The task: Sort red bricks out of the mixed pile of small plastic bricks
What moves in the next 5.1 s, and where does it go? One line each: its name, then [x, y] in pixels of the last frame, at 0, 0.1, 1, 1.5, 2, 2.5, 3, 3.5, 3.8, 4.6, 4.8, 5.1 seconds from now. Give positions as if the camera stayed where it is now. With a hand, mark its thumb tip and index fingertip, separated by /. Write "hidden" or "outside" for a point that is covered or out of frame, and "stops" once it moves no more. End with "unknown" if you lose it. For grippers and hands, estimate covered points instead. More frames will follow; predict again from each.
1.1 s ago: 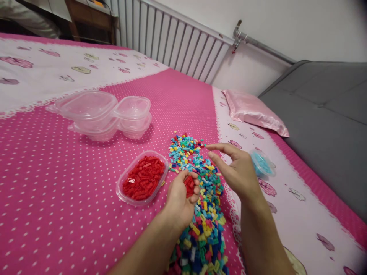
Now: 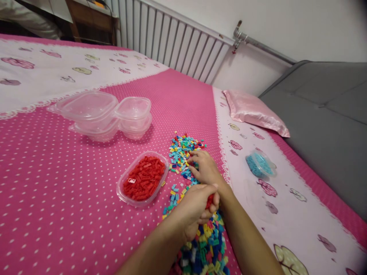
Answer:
handful of red bricks: [210, 201] [210, 201] [207, 198] [194, 188] [190, 183] [200, 191] [204, 196] [204, 196] [203, 195] [195, 191] [192, 190] [190, 188]
small red brick: hidden hidden [190, 163] [213, 146] hidden hidden hidden hidden hidden hidden hidden hidden
small red brick: hidden hidden hidden hidden hidden hidden hidden hidden hidden [217, 145] [220, 149] [216, 158]
left hand: [217, 185]/[217, 202] [217, 184]/[217, 202] [213, 183]/[215, 198] [196, 176]/[203, 175] [189, 170]/[198, 166] [204, 173]/[206, 188] [211, 178]/[212, 195] [210, 178]/[210, 194] [210, 177]/[210, 193] [198, 176]/[205, 183] [194, 174]/[203, 178] [191, 172]/[201, 176]
right hand: [190, 167]/[187, 164] [191, 166]/[187, 164] [193, 163]/[192, 162] [215, 149]/[215, 145] [223, 157]/[225, 150] [190, 160]/[183, 154] [184, 165]/[180, 163] [185, 168]/[179, 161] [184, 167]/[180, 163] [220, 145]/[219, 143] [223, 150]/[222, 147] [219, 159]/[217, 155]

